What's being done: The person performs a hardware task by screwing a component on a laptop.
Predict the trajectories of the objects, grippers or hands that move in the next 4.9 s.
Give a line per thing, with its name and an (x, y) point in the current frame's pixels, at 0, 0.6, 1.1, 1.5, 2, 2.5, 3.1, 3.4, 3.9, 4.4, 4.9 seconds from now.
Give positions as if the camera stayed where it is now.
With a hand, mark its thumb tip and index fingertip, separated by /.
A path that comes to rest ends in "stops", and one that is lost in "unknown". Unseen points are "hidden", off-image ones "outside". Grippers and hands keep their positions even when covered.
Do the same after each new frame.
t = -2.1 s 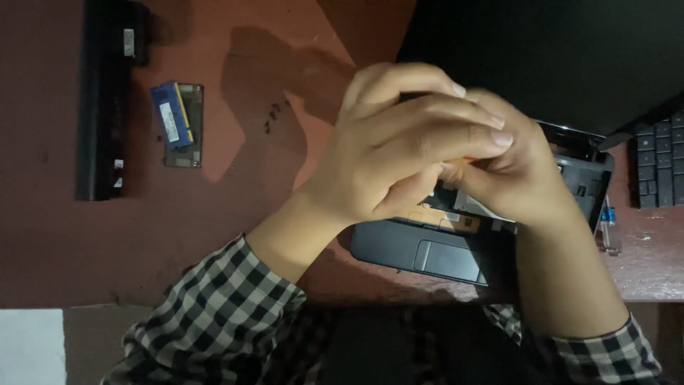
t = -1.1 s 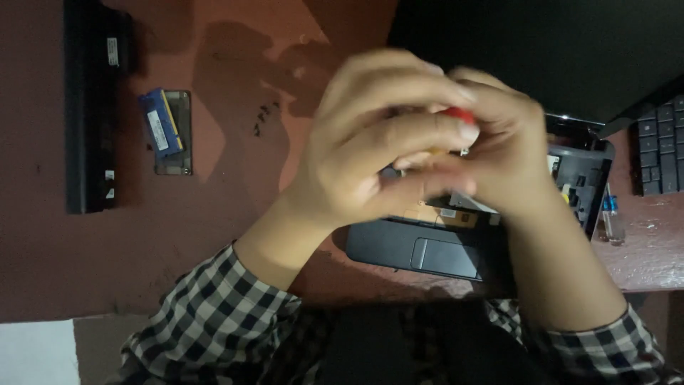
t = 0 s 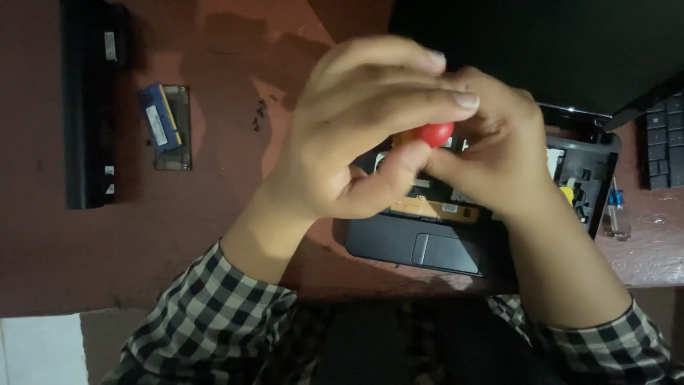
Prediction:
yellow screwdriver with red cap: (423, 136) (427, 127) (452, 109) outside outside (673, 314) (647, 315) outside (580, 175) (517, 141) (522, 162)
small black screw: hidden hidden hidden hidden (439, 203) (433, 202) (432, 187) (491, 158) hidden hidden hidden
left hand: (421, 133)/(462, 107) (283, 85)/(293, 55) (260, 95)/(261, 105) (380, 135)/(367, 142) (424, 208)/(392, 174) (424, 212)/(397, 174) (440, 212)/(435, 166) (454, 181)/(465, 164) (437, 186)/(424, 172) (496, 201)/(492, 127) (581, 208)/(594, 149)
right hand: (402, 140)/(438, 134) (388, 171)/(435, 113) (406, 151)/(462, 94) (599, 167)/outside (674, 335)/outside (641, 317)/outside (589, 311)/outside (663, 249)/outside (523, 184)/(586, 151) (457, 171)/(547, 130) (492, 164)/(518, 158)

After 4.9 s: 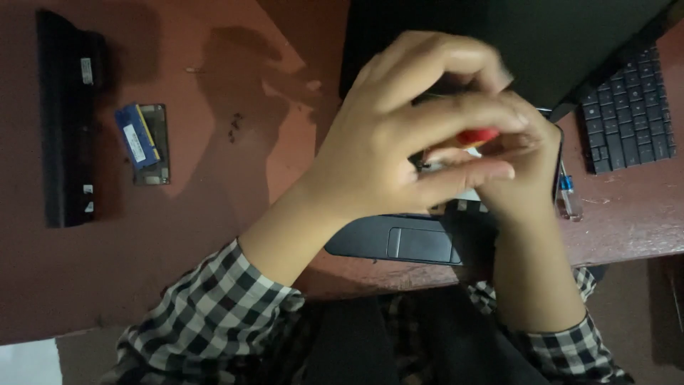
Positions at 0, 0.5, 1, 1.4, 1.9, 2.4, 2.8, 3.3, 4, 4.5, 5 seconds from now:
yellow screwdriver with red cap: (470, 138) (487, 134) (493, 133) (502, 143) (491, 156) (497, 126) (504, 135) (503, 128) (492, 122) (468, 130) (481, 125)
left hand: (515, 167)/(518, 114) (505, 127)/(528, 111) (499, 138)/(521, 112) (487, 134)/(535, 121) (523, 169)/(518, 136) (498, 132)/(535, 97) (517, 163)/(534, 119) (505, 134)/(537, 100) (221, 113)/(230, 101) (228, 112)/(232, 118) (232, 119)/(237, 106)
right hand: (449, 145)/(473, 140) (444, 150)/(447, 77) (447, 135)/(478, 99) (455, 142)/(502, 97) (450, 125)/(498, 106) (456, 148)/(520, 79) (452, 146)/(527, 101) (465, 147)/(516, 80) (428, 144)/(499, 96) (458, 149)/(480, 103) (435, 123)/(505, 83)

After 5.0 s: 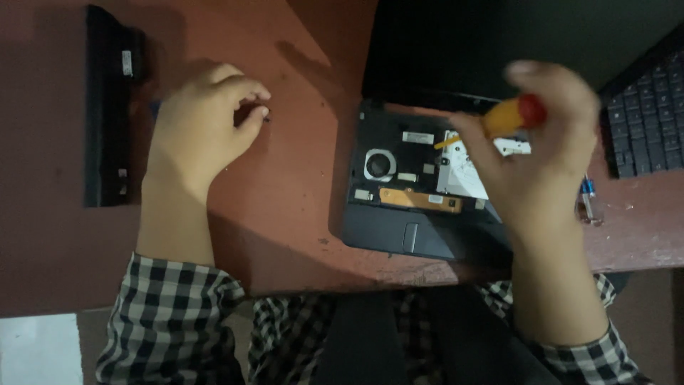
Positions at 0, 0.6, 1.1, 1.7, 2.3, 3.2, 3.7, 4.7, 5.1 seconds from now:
yellow screwdriver with red cap: (502, 119) (588, 181) (613, 255) (605, 253) (527, 210) (362, 188) (373, 184) (394, 176) (384, 188)
left hand: (257, 111)/(262, 98) (297, 144)/(301, 149) (378, 229)/(351, 224) (381, 230)/(350, 220) (363, 205)/(353, 148) (356, 214)/(337, 145) (409, 165)/(393, 144) (416, 190)/(404, 159) (367, 185)/(405, 187)
right hand: (456, 117)/(528, 76) (587, 194)/(662, 175) (660, 289)/outside (664, 295)/(653, 247) (510, 214)/(567, 210) (350, 203)/(348, 170) (347, 186)/(377, 121) (378, 182)/(379, 179) (372, 205)/(381, 196)

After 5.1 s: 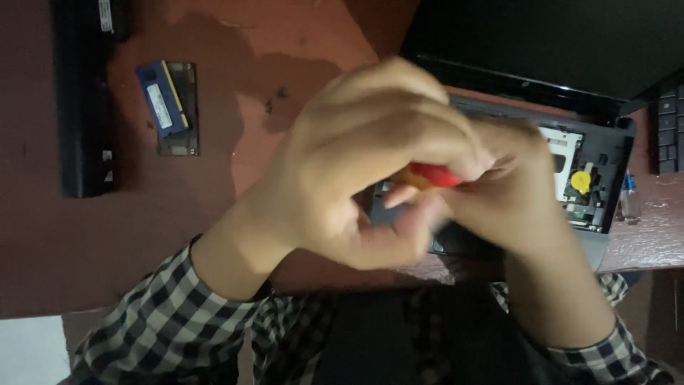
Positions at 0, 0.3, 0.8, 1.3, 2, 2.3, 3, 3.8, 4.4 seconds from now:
yellow screwdriver with red cap: (423, 175) (451, 131) (405, 183) (418, 171) (430, 131) (423, 151) (413, 160) (400, 170) (402, 177)
left hand: (415, 173)/(469, 178) (462, 169)/(474, 147) (448, 200)/(452, 181) (449, 179)/(454, 147) (485, 138)/(483, 98) (437, 142)/(463, 120) (432, 172)/(456, 152) (435, 175)/(433, 126) (462, 199)/(459, 151)
right hand: (398, 192)/(410, 182) (414, 174)/(418, 172) (395, 183)/(413, 161) (382, 172)/(442, 160) (419, 144)/(416, 144) (396, 155)/(392, 128) (397, 162)/(381, 143) (381, 186)/(385, 157) (364, 210)/(384, 139)

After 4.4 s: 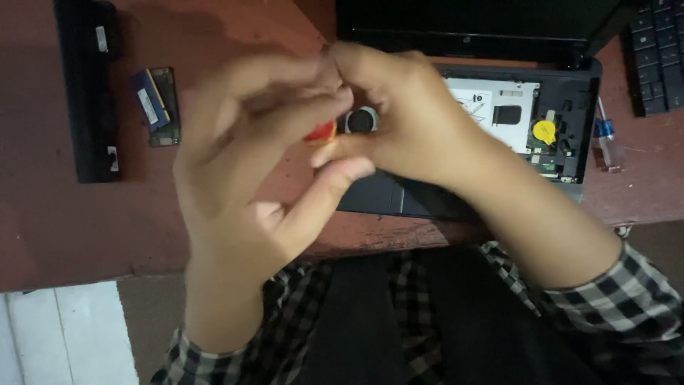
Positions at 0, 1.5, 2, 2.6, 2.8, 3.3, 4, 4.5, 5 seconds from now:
yellow screwdriver with red cap: (324, 132) (310, 127) (314, 112) (316, 109) (302, 110) (318, 127) (327, 132) (652, 120) (683, 164)
left hand: (372, 144)/(343, 94) (353, 122)/(322, 105) (347, 118)/(327, 61) (329, 118)/(334, 68) (317, 114)/(313, 80) (304, 137)/(341, 98) (271, 179)/(341, 113) (245, 85)/(239, 73) (219, 72)/(223, 79)
right hand: (308, 170)/(317, 103) (317, 135)/(334, 113) (306, 159)/(309, 120) (312, 123)/(299, 121) (288, 147)/(317, 124) (320, 147)/(317, 117) (313, 147)/(341, 121) (590, 129)/(609, 106) (632, 162)/(669, 146)

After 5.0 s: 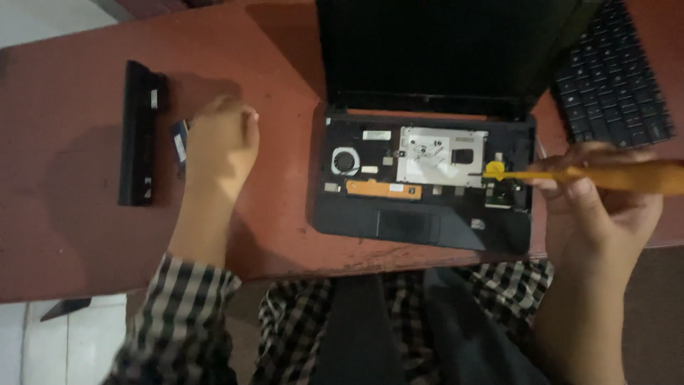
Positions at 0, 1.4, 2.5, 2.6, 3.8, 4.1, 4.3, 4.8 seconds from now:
yellow screwdriver with red cap: (609, 176) (546, 287) (540, 290) (543, 272) (419, 152) (397, 149) (405, 141) (395, 145)
small black screw: hidden (389, 246) (387, 231) (391, 225) (358, 170) hidden hidden hidden
left hand: (247, 114)/(249, 120) (388, 242)/(359, 244) (382, 223)/(373, 230) (395, 236)/(382, 223) (384, 225)/(365, 180) (418, 204)/(378, 125) (411, 136)/(400, 115) (396, 136)/(405, 125)
right hand: (571, 177)/(595, 162) (545, 296)/(580, 275) (524, 287)/(493, 304) (513, 279)/(532, 260) (388, 172)/(398, 143) (377, 174)/(393, 142) (400, 163)/(392, 148) (394, 168)/(383, 123)

